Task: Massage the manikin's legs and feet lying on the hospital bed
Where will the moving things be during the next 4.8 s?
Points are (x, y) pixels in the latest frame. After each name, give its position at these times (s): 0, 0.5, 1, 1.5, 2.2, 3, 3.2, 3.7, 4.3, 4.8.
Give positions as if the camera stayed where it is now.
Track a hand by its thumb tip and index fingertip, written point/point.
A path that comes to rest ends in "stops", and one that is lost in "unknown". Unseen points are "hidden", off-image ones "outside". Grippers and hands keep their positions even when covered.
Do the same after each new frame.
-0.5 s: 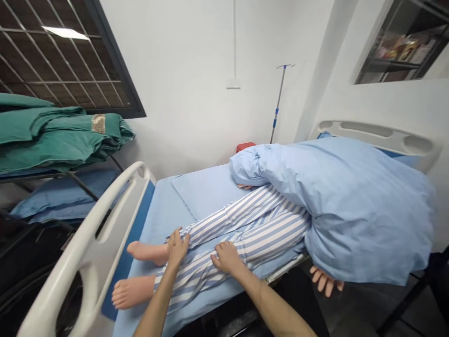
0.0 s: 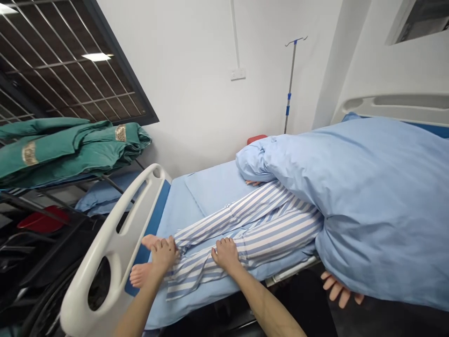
left hand: (174, 248)/(173, 240) (180, 221)/(177, 233) (191, 225)/(192, 228) (192, 226)/(194, 229) (186, 216)/(187, 222) (192, 216)/(197, 220) (193, 216)/(195, 222) (194, 214)/(196, 220) (203, 213)/(207, 217) (205, 213)/(206, 214)
right hand: (214, 249)/(216, 246) (214, 250)/(215, 247) (215, 251)/(218, 251) (167, 214)/(174, 219) (192, 214)/(193, 222) (191, 210)/(193, 217) (195, 209)/(197, 216) (201, 212)/(202, 218) (204, 207)/(204, 214) (203, 208)/(206, 210)

